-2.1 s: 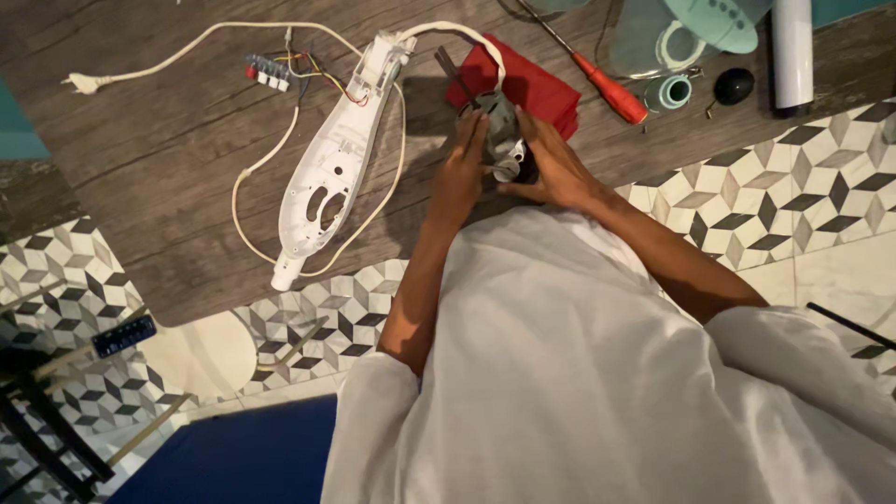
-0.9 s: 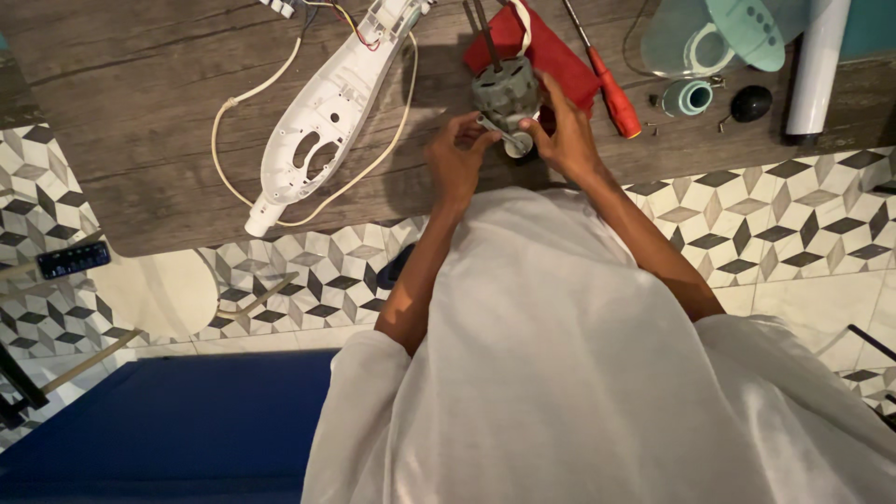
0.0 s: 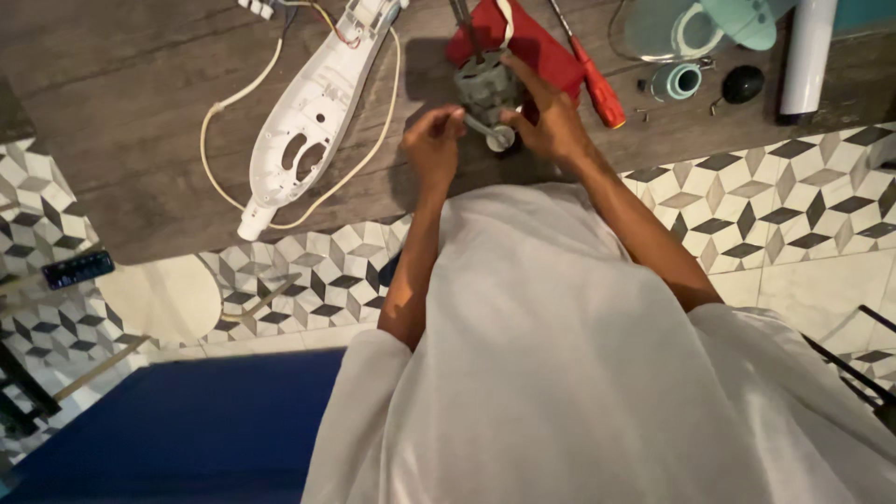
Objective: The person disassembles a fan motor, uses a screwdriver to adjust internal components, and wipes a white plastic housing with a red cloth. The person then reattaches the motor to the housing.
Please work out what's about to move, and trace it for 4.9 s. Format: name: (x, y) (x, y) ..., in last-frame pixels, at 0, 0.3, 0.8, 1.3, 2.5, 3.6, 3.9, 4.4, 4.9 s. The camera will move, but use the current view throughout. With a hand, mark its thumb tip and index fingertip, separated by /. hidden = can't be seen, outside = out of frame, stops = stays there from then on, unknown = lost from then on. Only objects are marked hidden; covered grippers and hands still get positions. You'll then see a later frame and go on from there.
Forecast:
grey metal fan motor: (489, 90) (494, 90) (492, 90) (493, 90) (486, 77) (487, 70) (489, 72) (487, 74) (485, 80)
small metal link arm: (476, 125) (478, 145) (489, 147) hidden (487, 136) (495, 136) (492, 137) (478, 125) (471, 117)
left hand: (458, 114)/(457, 112) (458, 146)/(457, 139) (488, 156)/(492, 126) (486, 154)/(491, 129) (491, 150)/(485, 117) (501, 155)/(489, 116) (495, 153)/(489, 116) (466, 136)/(467, 112) (456, 123)/(452, 116)
right hand: (503, 120)/(511, 58) (507, 121)/(516, 56) (500, 132)/(511, 54) (506, 151)/(512, 54) (511, 138)/(501, 100) (509, 129)/(506, 94) (514, 128)/(509, 94) (499, 135)/(510, 100) (499, 146)/(513, 95)

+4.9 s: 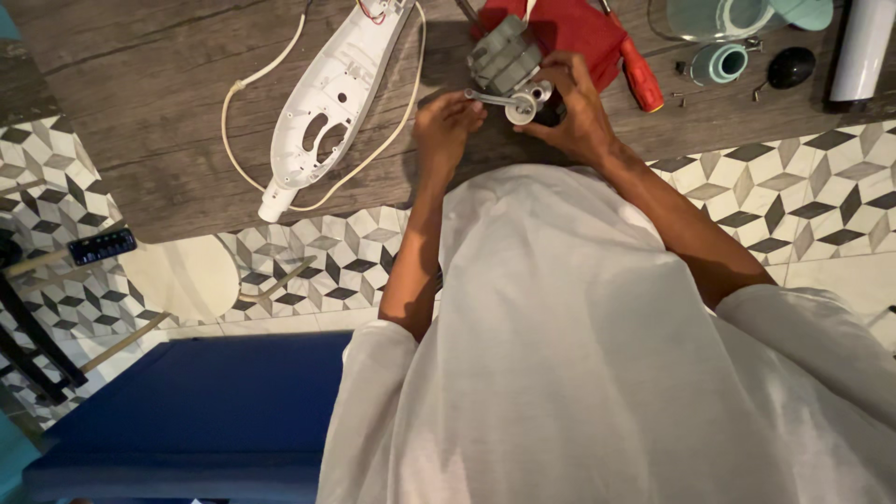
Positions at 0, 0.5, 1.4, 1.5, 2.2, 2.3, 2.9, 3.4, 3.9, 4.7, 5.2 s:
grey metal fan motor: (507, 60) (513, 67) (509, 79) (509, 79) (505, 75) (505, 74) (535, 77) (550, 86) (539, 102) (497, 103) (473, 121)
small metal link arm: (491, 99) (502, 132) (549, 139) (550, 134) (509, 96) (509, 97) hidden hidden hidden hidden hidden
left hand: (475, 106)/(472, 99) (481, 151)/(473, 144) (554, 157)/(561, 145) (551, 159)/(559, 142) (501, 143)/(485, 109) (502, 146)/(485, 110) (518, 102)/(472, 59) (562, 97)/(548, 51) (516, 131)/(509, 90) (488, 134)/(473, 95) (484, 135)/(468, 95)
right hand: (519, 130)/(536, 75) (534, 140)/(545, 81) (569, 141)/(570, 128) (570, 145)/(566, 134) (535, 94)/(536, 82) (538, 92)/(540, 80) (624, 104)/(613, 106) (634, 114)/(636, 112) (633, 112)/(635, 109) (507, 121)/(536, 47) (486, 136)/(485, 78)

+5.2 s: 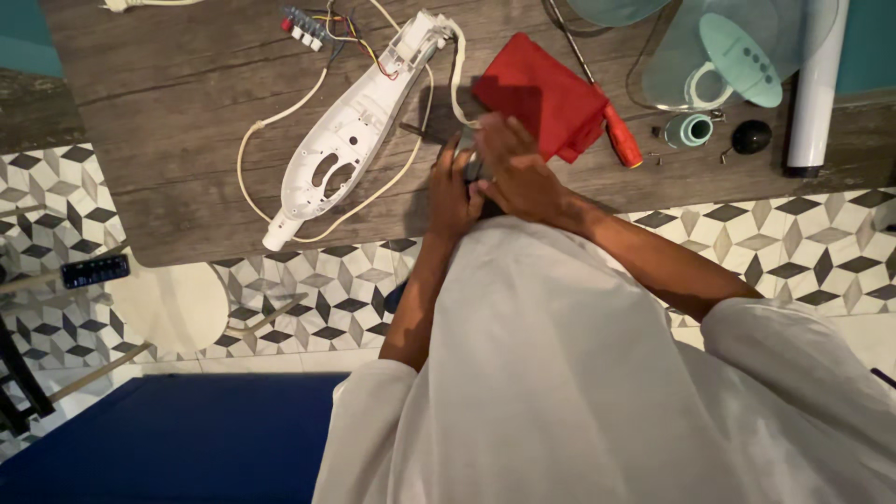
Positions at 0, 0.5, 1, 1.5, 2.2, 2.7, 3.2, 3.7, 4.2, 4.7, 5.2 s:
grey metal fan motor: (473, 168) (474, 162) (489, 159) (488, 166) (473, 140) (486, 142) stops
white plastic motor housing: hidden hidden hidden outside outside outside outside outside outside (402, 10) (405, 8)
red cloth: (539, 95) (539, 95) (539, 95) (539, 95) (539, 95) (539, 95) (539, 95) (539, 95) (539, 95) (537, 85) (535, 27)
left hand: (481, 182)/(467, 147) (480, 179)/(464, 142) (482, 179)/(473, 145) (475, 181)/(468, 151) (487, 138)/(481, 122) (593, 39)/outside (658, 45)/outside (639, 81)/outside (486, 40)/outside (317, 51)/outside (362, 26)/outside

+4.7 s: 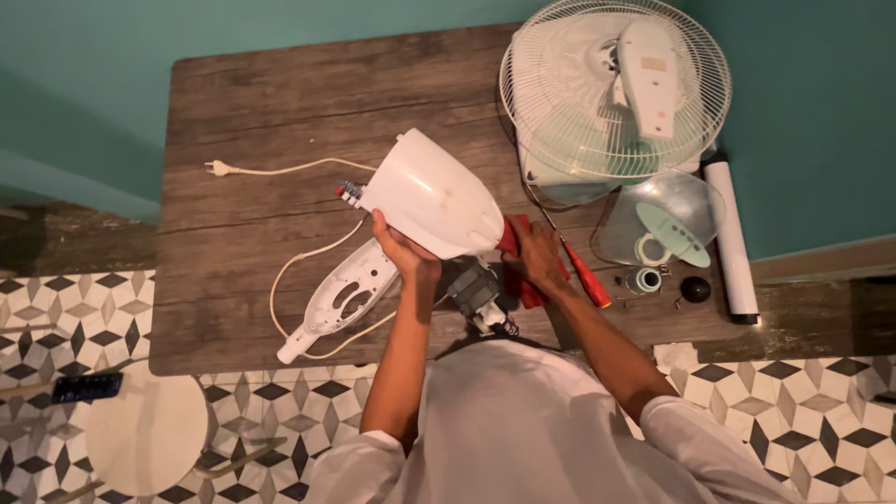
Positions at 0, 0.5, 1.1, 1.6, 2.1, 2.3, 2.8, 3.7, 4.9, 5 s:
white plastic motor housing: (434, 199) (438, 196) (425, 196) (426, 192) (431, 194) (420, 193) (424, 192) (395, 199) (385, 193) (353, 189)
red cloth: (524, 259) (523, 204) (489, 242) (489, 237) (484, 234) (482, 240) (487, 245) (458, 253) (430, 212) (417, 246)
left hand: (373, 214)/(393, 189) (410, 201)/(390, 183) (404, 198)/(376, 181) (407, 193)/(386, 174) (413, 196)/(394, 177) (400, 194)/(386, 174) (395, 189)/(387, 169) (374, 198)/(357, 183) (368, 200)/(347, 185) (332, 195)/(315, 182)
right hand: (505, 258)/(511, 217) (528, 208)/(530, 175) (479, 221)/(467, 192) (483, 218)/(469, 194) (478, 211)/(467, 188) (481, 221)/(467, 194) (475, 223)/(467, 198) (447, 236)/(437, 211) (421, 205)/(406, 176) (411, 235)/(393, 203)

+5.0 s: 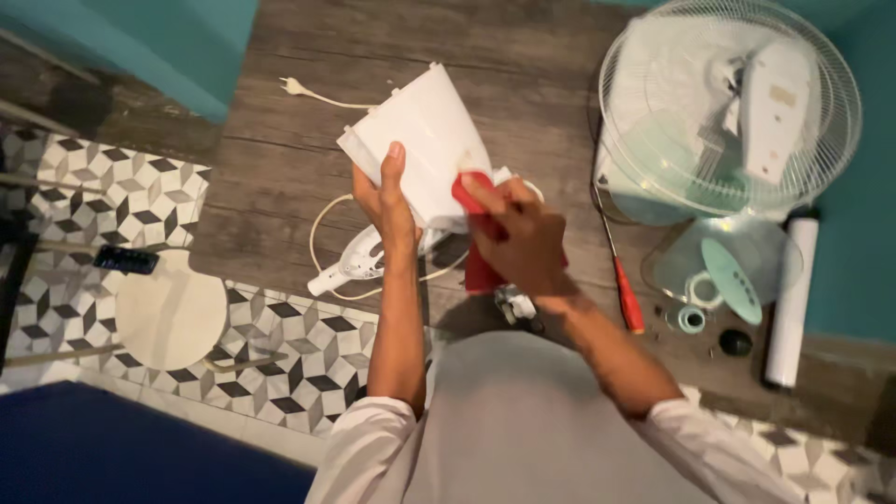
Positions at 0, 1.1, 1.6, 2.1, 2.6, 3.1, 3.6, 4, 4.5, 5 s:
white plastic motor housing: (423, 147) (375, 189) (419, 195) (470, 210) (466, 185) (444, 191) (425, 175) (427, 174) (475, 157) (447, 167)
red cloth: (484, 231) (434, 238) (473, 202) (534, 190) (520, 188) (474, 218) (466, 237) (491, 213) (502, 226) (499, 212)
left hand: (401, 148)/(385, 129) (364, 200)/(342, 179) (383, 204)/(382, 170) (415, 197)/(444, 173) (472, 185)/(395, 135) (428, 180)/(384, 134) (399, 190)/(359, 134) (379, 180)/(414, 138) (475, 173)/(415, 120) (453, 180)/(401, 142)
right hand: (473, 213)/(467, 176) (432, 213)/(425, 182) (465, 161)/(463, 126) (529, 135)/(514, 109) (530, 135)/(535, 102) (476, 166)/(478, 121) (481, 192)/(485, 146) (498, 164)/(491, 120) (519, 199)/(540, 150) (508, 162)/(520, 108)

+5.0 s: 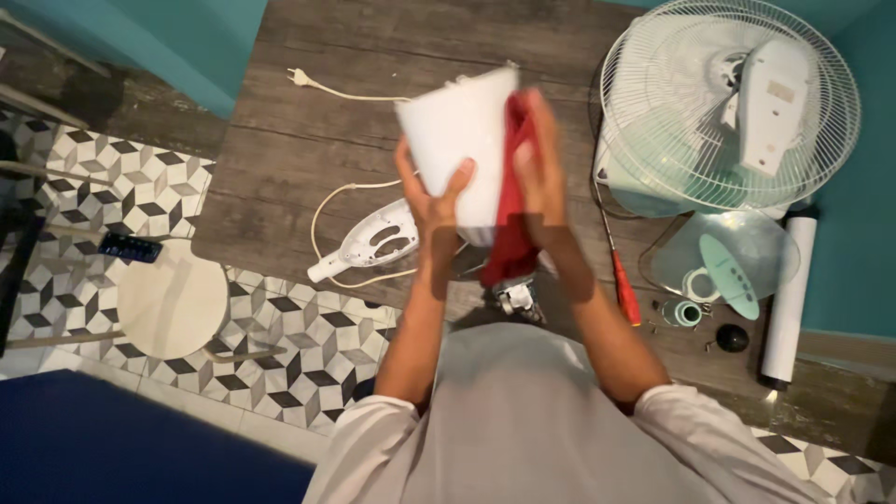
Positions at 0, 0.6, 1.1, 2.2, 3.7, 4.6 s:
white plastic motor housing: (465, 151) (534, 151) (540, 164) (499, 147) (525, 165) (548, 165)
red cloth: (515, 196) (601, 181) (567, 225) (564, 213) (625, 185) (660, 224)
left hand: (471, 163)/(420, 125) (495, 161)/(508, 117) (555, 161)/(501, 100) (454, 130)/(497, 113) (506, 196)/(493, 128) (553, 224)/(482, 124)
right hand: (527, 145)/(540, 94) (620, 120)/(597, 88) (582, 184)/(611, 155) (578, 161)/(577, 124) (616, 168)/(632, 134) (640, 201)/(666, 170)

